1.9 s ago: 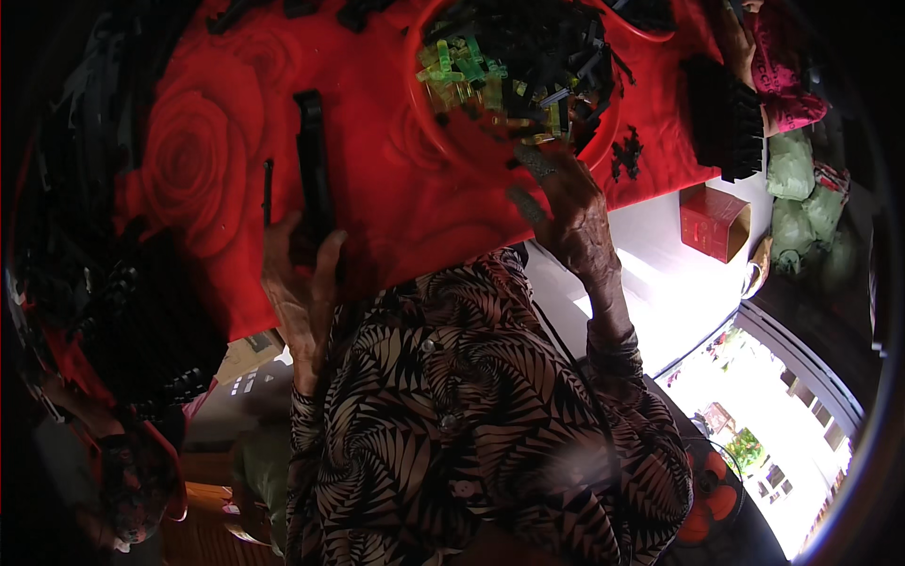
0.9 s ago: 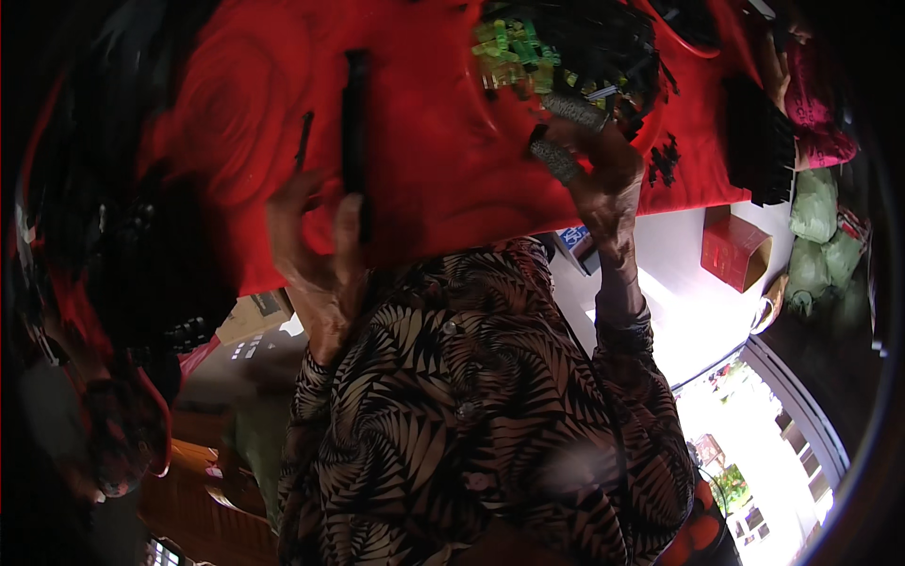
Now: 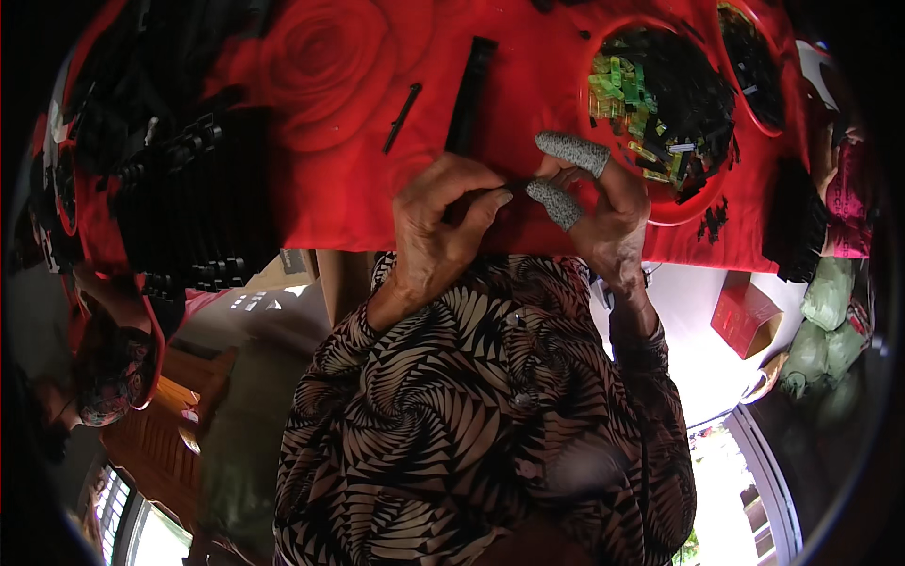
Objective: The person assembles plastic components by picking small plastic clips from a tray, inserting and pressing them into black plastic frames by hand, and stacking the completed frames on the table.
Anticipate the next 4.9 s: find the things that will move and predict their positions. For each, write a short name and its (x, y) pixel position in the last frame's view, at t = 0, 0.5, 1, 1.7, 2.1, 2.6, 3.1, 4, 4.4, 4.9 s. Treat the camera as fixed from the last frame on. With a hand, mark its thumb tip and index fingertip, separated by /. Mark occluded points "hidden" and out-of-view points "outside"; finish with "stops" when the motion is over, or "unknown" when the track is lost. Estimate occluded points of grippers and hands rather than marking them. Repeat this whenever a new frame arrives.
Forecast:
black plastic frame: (467, 106) (467, 106) (458, 128) (461, 119) (449, 81) (490, 146) (482, 175) (489, 178) (496, 161) (458, 81)
small black plastic clip: (518, 185) (509, 206) (516, 174) (531, 111) (497, 96) (456, 81) stops
left hand: (501, 199)/(496, 185) (496, 211)/(496, 197) (482, 199)/(442, 157) (456, 176)/(435, 154) (452, 164)/(412, 118) (441, 187)/(453, 134) (473, 199)/(458, 169) (472, 190)/(460, 176) (481, 161)/(487, 154) (438, 104)/(469, 102)
right hand: (534, 194)/(542, 139) (524, 214)/(517, 164) (537, 189)/(547, 130) (552, 128)/(561, 87) (535, 85)/(536, 54) (547, 136)/(534, 83) (528, 180)/(512, 147) (518, 184)/(515, 158) (539, 143)/(515, 106) (507, 112)/(517, 51)

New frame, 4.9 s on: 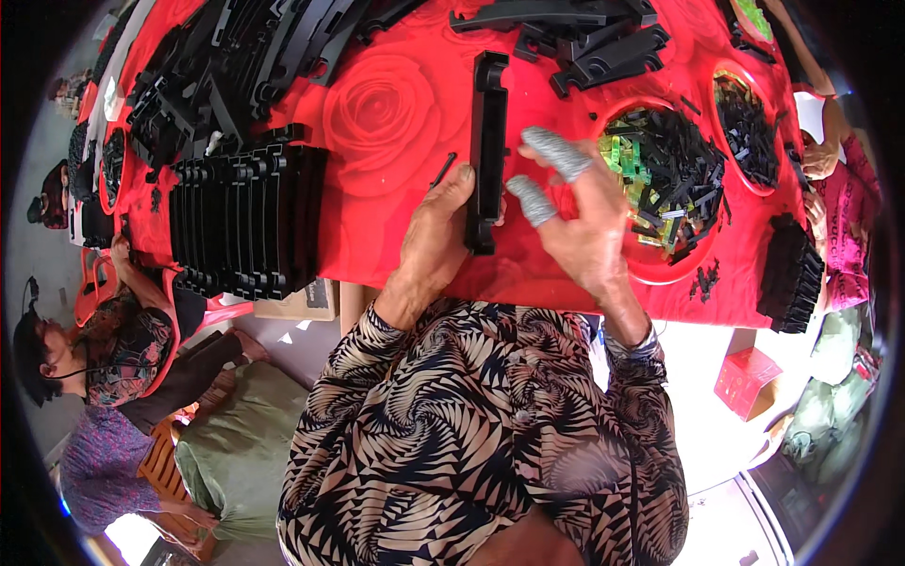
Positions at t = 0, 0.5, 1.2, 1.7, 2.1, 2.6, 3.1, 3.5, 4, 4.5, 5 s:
black plastic frame: (488, 153) (502, 168) (500, 165) (500, 191) (493, 210) (259, 202) (237, 222) (237, 220) (242, 213) (259, 215) hidden
left hand: (471, 170)/(495, 171) (487, 190)/(503, 186) (507, 210)/(482, 164) (529, 244)/(482, 182) (493, 241)/(486, 205) (282, 232)/(270, 228) (224, 243)/(220, 247) (226, 243)/(220, 245) (232, 240)/(224, 240) (318, 193)/(309, 186) (443, 81)/(441, 76)
right hand: (523, 181)/(533, 134) (517, 208)/(519, 157) (515, 204)/(515, 149) (544, 206)/(536, 176) (536, 208)/(536, 190) (494, 176)/(479, 141) (497, 201)/(492, 180) (497, 203)/(492, 182) (503, 205)/(501, 187) (503, 249)/(504, 229) (546, 272)/(548, 252)

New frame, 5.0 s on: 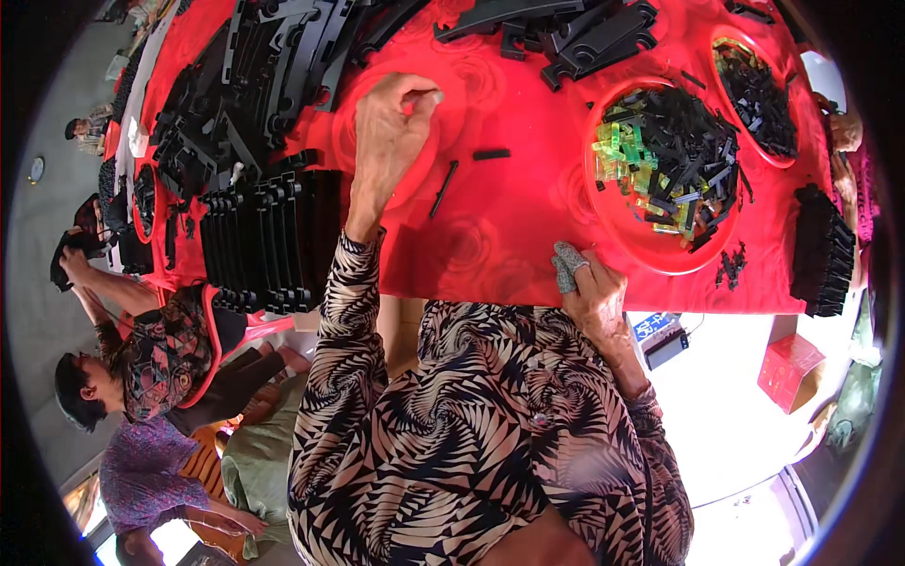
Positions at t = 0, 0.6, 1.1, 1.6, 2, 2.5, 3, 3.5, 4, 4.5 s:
black plastic frame: (506, 13) (519, 6) (449, 27) (425, 116) (462, 162) (527, 205) (501, 202) stops
left hand: (433, 96)/(431, 91) (483, 36)/(471, 4) (448, 54)/(430, 30) (403, 137)/(416, 115) (438, 169)/(480, 150) (486, 193)/(536, 201) (440, 165)/(469, 228) (445, 190)/(488, 213) (450, 201)/(471, 209) (430, 191)/(493, 198)
right hand: (564, 273)/(563, 252) (556, 269)/(558, 248) (555, 277)/(555, 257) (654, 239)/(654, 219) (658, 237)/(652, 219) (637, 239)/(636, 203) (548, 288)/(571, 277) (515, 282)/(528, 264) stops

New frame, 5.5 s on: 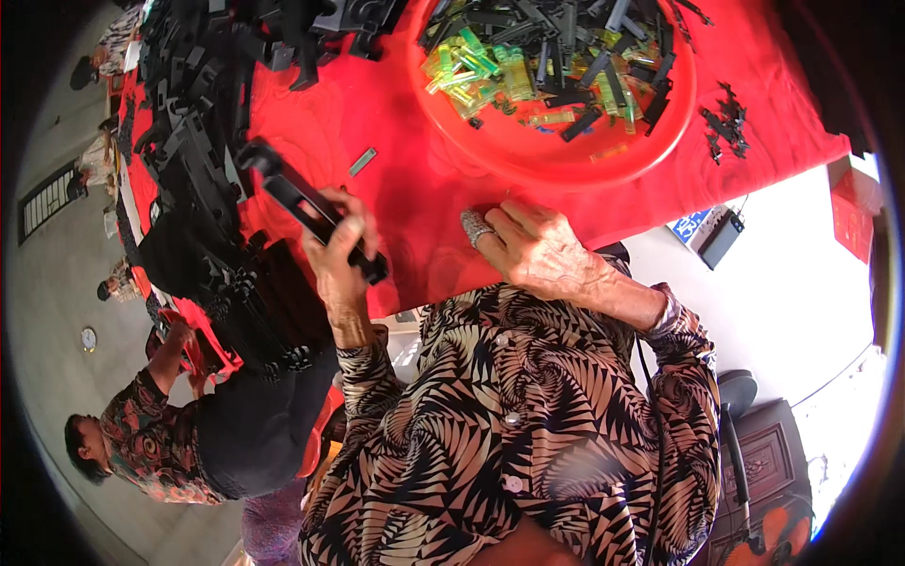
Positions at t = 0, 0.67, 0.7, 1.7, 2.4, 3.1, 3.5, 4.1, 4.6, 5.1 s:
black plastic frame: (312, 211) (339, 163) (339, 162) (279, 208) (396, 74) (224, 190) (312, 136) (323, 147) (308, 153) (336, 149)
left hand: (360, 216)/(344, 197) (367, 177)/(341, 173) (369, 177)/(343, 173) (315, 214)/(289, 224) (413, 119)/(377, 108) (225, 176)/(230, 170) (313, 127)/(322, 112) (335, 127)/(340, 116) (322, 128)/(324, 119) (346, 132)/(352, 121)
right hand: (503, 256)/(488, 230) (506, 257)/(489, 228) (506, 257)/(490, 229) (510, 248)/(488, 223) (528, 244)/(509, 223) (520, 225)/(525, 223) (519, 233)/(510, 223) (518, 260)/(496, 225) (483, 269)/(482, 250) (510, 258)/(481, 223)

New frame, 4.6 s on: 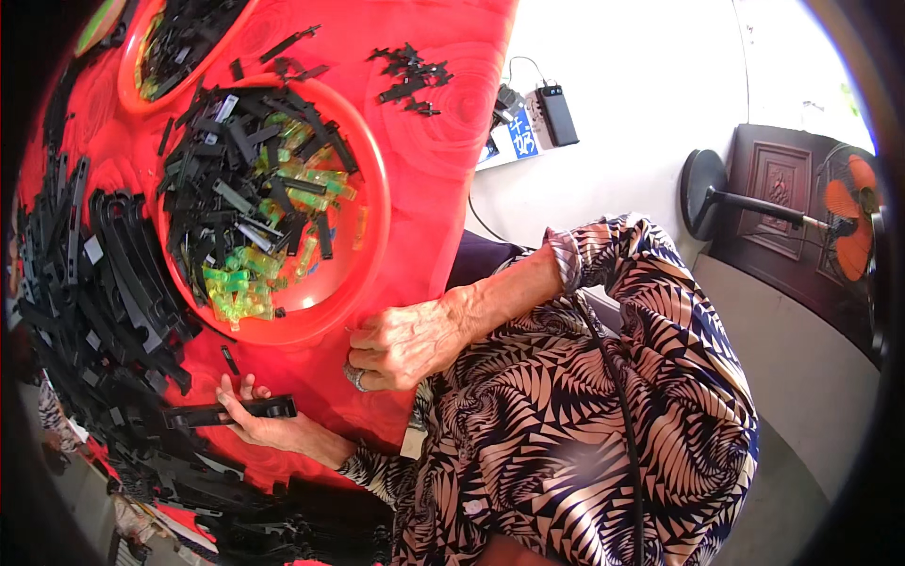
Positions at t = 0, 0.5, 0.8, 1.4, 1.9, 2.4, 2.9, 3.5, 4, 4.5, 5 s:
black plastic frame: (229, 413) (242, 392) (243, 400) (142, 532) (211, 353) (216, 351) (221, 355) (213, 363) (213, 342) (211, 347) (215, 337)
left hand: (217, 394)/(217, 381) (235, 377)/(232, 365) (238, 393)/(233, 379) (149, 560)/(128, 528) (191, 378)/(202, 333) (214, 348)/(212, 330) (220, 353)/(218, 336) (250, 349)/(231, 366) (248, 346)/(219, 361) stops
right hand: (394, 374)/(375, 366) (407, 343)/(360, 347) (401, 341)/(383, 341) (394, 325)/(376, 325) (378, 321)/(362, 320) (383, 316)/(368, 324) (422, 314)/(410, 315) (407, 334)/(367, 334) (408, 335)/(374, 333) (404, 330)/(372, 331) (402, 323)/(392, 323)

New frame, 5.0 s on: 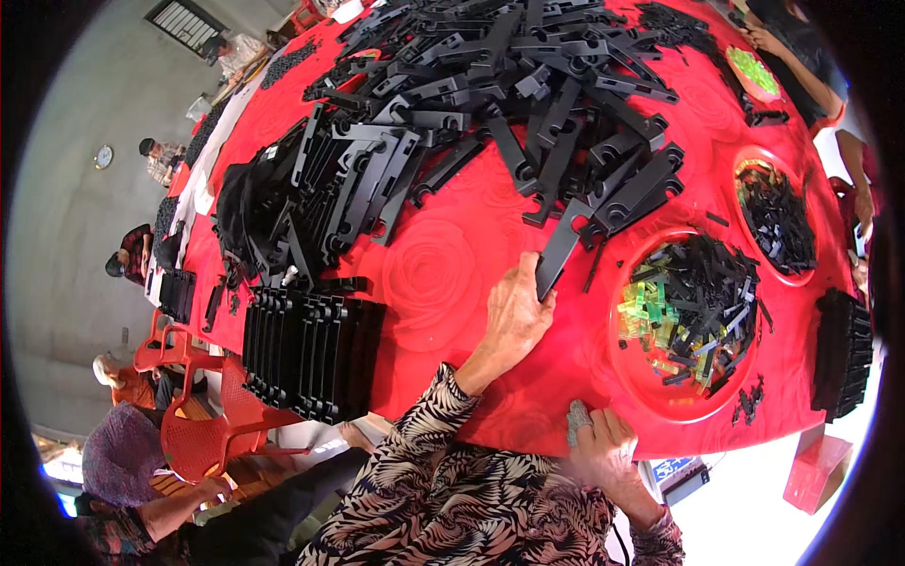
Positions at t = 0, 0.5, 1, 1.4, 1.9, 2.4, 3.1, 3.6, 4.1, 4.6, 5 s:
black plastic frame: (556, 255) (554, 256) (550, 287) (542, 293) (550, 292) (553, 289) (532, 286) (534, 298) (549, 280) (569, 280) (571, 286)
translucent yellow-green clip: hidden hidden hidden hidden hidden (662, 358) (648, 364) (641, 369) (643, 369) (587, 312) (574, 302)
left hand: (550, 289)/(534, 262) (552, 292)/(536, 268) (527, 256)/(572, 276) (525, 273)/(562, 274) (527, 275)/(565, 274) (533, 278)/(558, 278) (537, 305)/(526, 276) (520, 302)/(525, 262) (529, 281)/(550, 268) (540, 290)/(561, 286) (546, 291)/(561, 292)
right hand: (579, 434)/(584, 427) (580, 432)/(585, 424) (581, 439)/(578, 414) (632, 414)/(634, 392) (665, 382)/(659, 361) (673, 376)/(673, 358) (661, 375)/(669, 352) (651, 378)/(658, 361) (657, 376)/(664, 362) (613, 355)/(625, 290) (601, 309)/(594, 288)

